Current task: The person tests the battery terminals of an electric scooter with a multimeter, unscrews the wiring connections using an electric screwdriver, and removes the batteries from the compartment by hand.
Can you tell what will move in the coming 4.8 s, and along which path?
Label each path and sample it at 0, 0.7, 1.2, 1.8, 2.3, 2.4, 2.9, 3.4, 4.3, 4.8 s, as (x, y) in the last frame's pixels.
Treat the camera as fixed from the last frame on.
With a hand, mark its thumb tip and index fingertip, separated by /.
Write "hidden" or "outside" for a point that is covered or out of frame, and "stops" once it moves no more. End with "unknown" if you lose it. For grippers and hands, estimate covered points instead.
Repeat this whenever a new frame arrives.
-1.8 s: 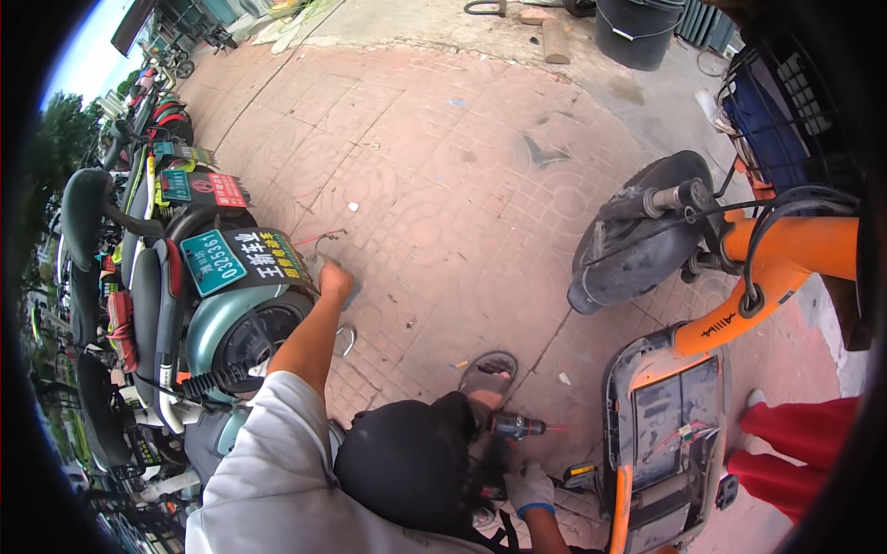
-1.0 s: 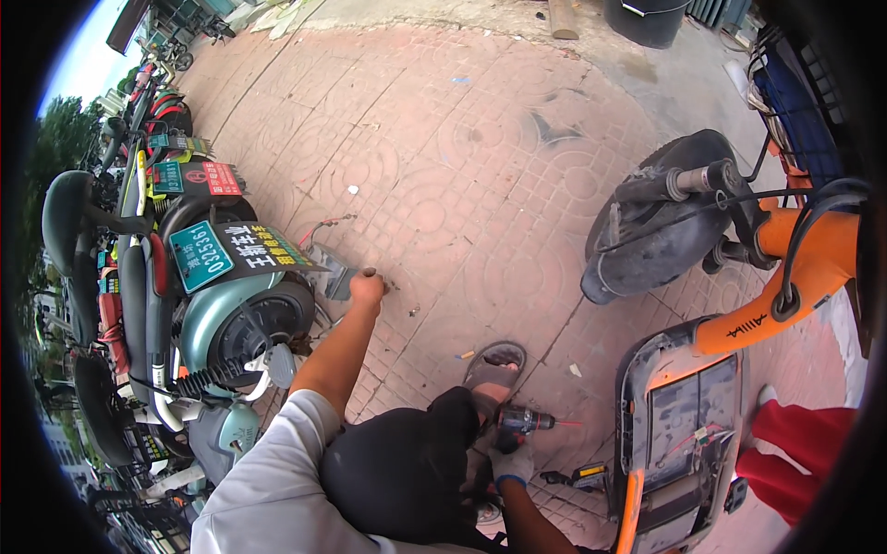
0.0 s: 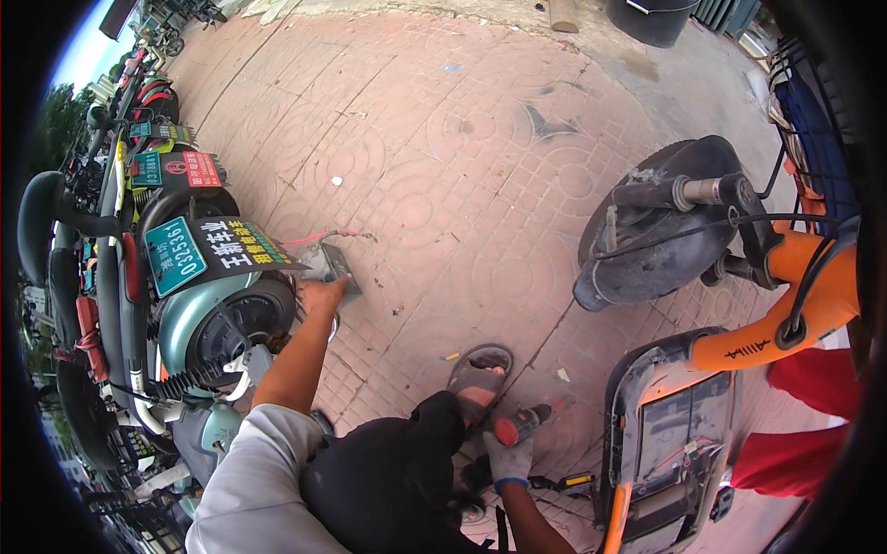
red and black cordless drill: (514, 428) (532, 441) (509, 381) (505, 353) (460, 292) (456, 292) (431, 289) (518, 321) (556, 376) (564, 403)
dusty gray-blue battery: (328, 269) (452, 296) (460, 310) (453, 311) (429, 316) (424, 316) (423, 317) (443, 309) (450, 314) (450, 314)
red and black jumper wires: (326, 237) (467, 266) (475, 276) (468, 268) (468, 268) (468, 268) (468, 268) (468, 268) (468, 268) (437, 247)
left hand: (347, 281)/(301, 282) (449, 327)/(421, 276) (484, 307)/(453, 269) (484, 308)/(455, 268) (480, 306)/(472, 277) (479, 304)/(474, 280) (477, 314)/(476, 295) (482, 310)/(482, 297) (481, 313)/(488, 304) (429, 272)/(435, 271)
right hand: (491, 439)/(517, 438) (505, 457)/(542, 435) (486, 396)/(525, 372) (489, 365)/(515, 350) (476, 315)/(492, 307) (477, 313)/(489, 305) (453, 307)/(459, 302) (499, 343)/(513, 332) (528, 392)/(545, 377) (539, 417)/(554, 405)

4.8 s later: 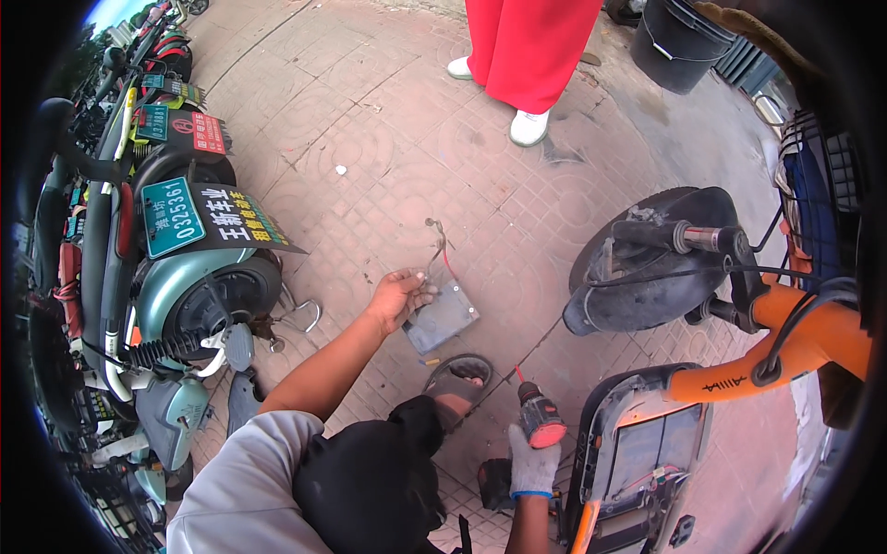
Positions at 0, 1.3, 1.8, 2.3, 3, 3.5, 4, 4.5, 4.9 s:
red and black cordless drill: (539, 420) (531, 421) (527, 424) (513, 434) (473, 432) (474, 445) (475, 449) (523, 533) outside
dusty gray-blue battery: (439, 316) (439, 316) (454, 309) (354, 224) (335, 233) stops
red and black jumper wires: (442, 251) (408, 206) (463, 236) stops
left hand: (423, 273)/(429, 274) (405, 232)/(412, 227) (456, 335)/(433, 280) (360, 231)/(328, 199) (463, 321)/(477, 295) (607, 459)/(636, 434) (634, 464)/(655, 437) (636, 456)/(642, 440) (642, 465)/(645, 442)
right hand: (514, 430)/(529, 421) (507, 431)/(522, 428) (503, 432)/(521, 430) (490, 441)/(513, 438) (462, 446)/(491, 437) (457, 454)/(475, 451) (466, 462)/(481, 454) (510, 544)/(539, 521) outside

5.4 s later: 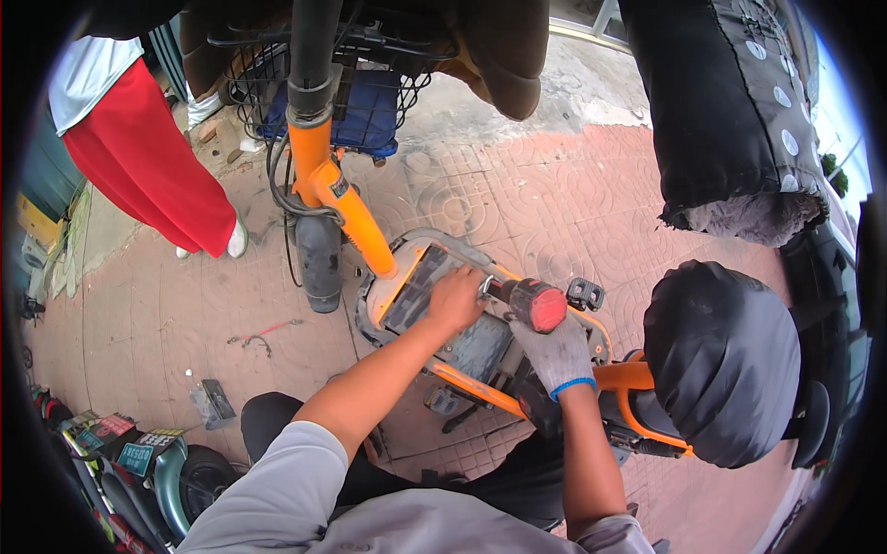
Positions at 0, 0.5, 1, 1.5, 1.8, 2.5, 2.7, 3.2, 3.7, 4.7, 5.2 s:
red and black cordless drill: (534, 303) (530, 297) (530, 298) (512, 245) (505, 244) (512, 249) (517, 257) (536, 339) (640, 468) (811, 325) hidden
gray-blue battery with red lead: (414, 312) (414, 312) (414, 312) (414, 312) (414, 312) (414, 312) (414, 312) (414, 312) (414, 312) (482, 343) (258, 371)
left hand: (484, 298)/(475, 281) (480, 285)/(479, 280) (479, 284)/(479, 280) (479, 283)/(480, 278) (477, 283)/(476, 277) (472, 286)/(482, 273) (474, 289)/(486, 275) (475, 297)/(475, 269) (462, 315)/(455, 312) (476, 253)/(460, 269) (242, 310)/(241, 322)
right hand: (517, 322)/(535, 309) (514, 314)/(530, 306) (513, 318)/(529, 308) (514, 281)/(532, 273) (505, 283)/(528, 274) (504, 282)/(524, 276) (511, 287)/(525, 283) (513, 365)/(537, 340) (571, 492)/(602, 441) (802, 350)/(771, 313) unknown

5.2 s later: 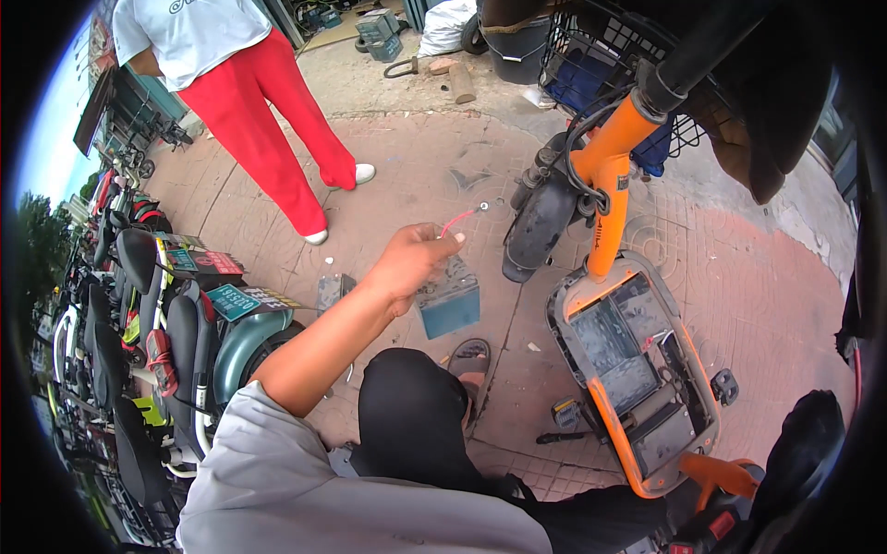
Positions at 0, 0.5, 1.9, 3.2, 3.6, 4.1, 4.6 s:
gray-blue battery with red lead: (448, 301) (352, 298) hidden (366, 276) stops
dusty gray-blue battery: (639, 310) (639, 310) (639, 310) (631, 332) (630, 330) (368, 275) (349, 284)
left hand: (462, 238)/(453, 248) (340, 251)/(340, 259) (576, 336)/(608, 302) (595, 339)/(640, 313) (591, 348)/(627, 283) (378, 275)/(348, 268) (328, 286)/(322, 254)

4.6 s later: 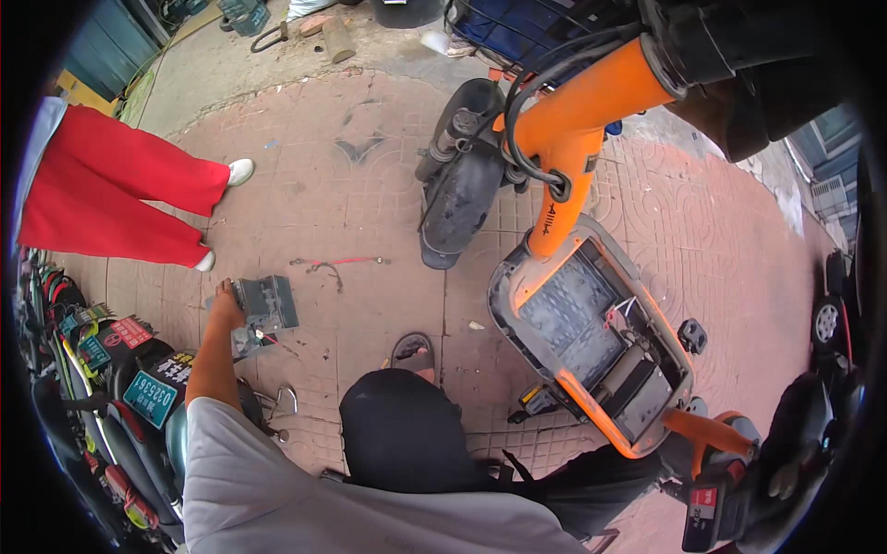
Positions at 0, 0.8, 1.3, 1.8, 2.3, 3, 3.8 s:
red and black cordless drill: (769, 478) (655, 528) (630, 518) (621, 491) (601, 474) (593, 447) (616, 494)
dusty gray-blue battery: (263, 302) (284, 339) (325, 402) (325, 402) (325, 402) hidden hidden
left hand: (242, 312)/(225, 278) (562, 394)/(601, 351) (597, 406)/(614, 358) (600, 412)/(610, 380) (598, 411)/(604, 387) (598, 415)/(596, 396) (604, 418)/(658, 378)

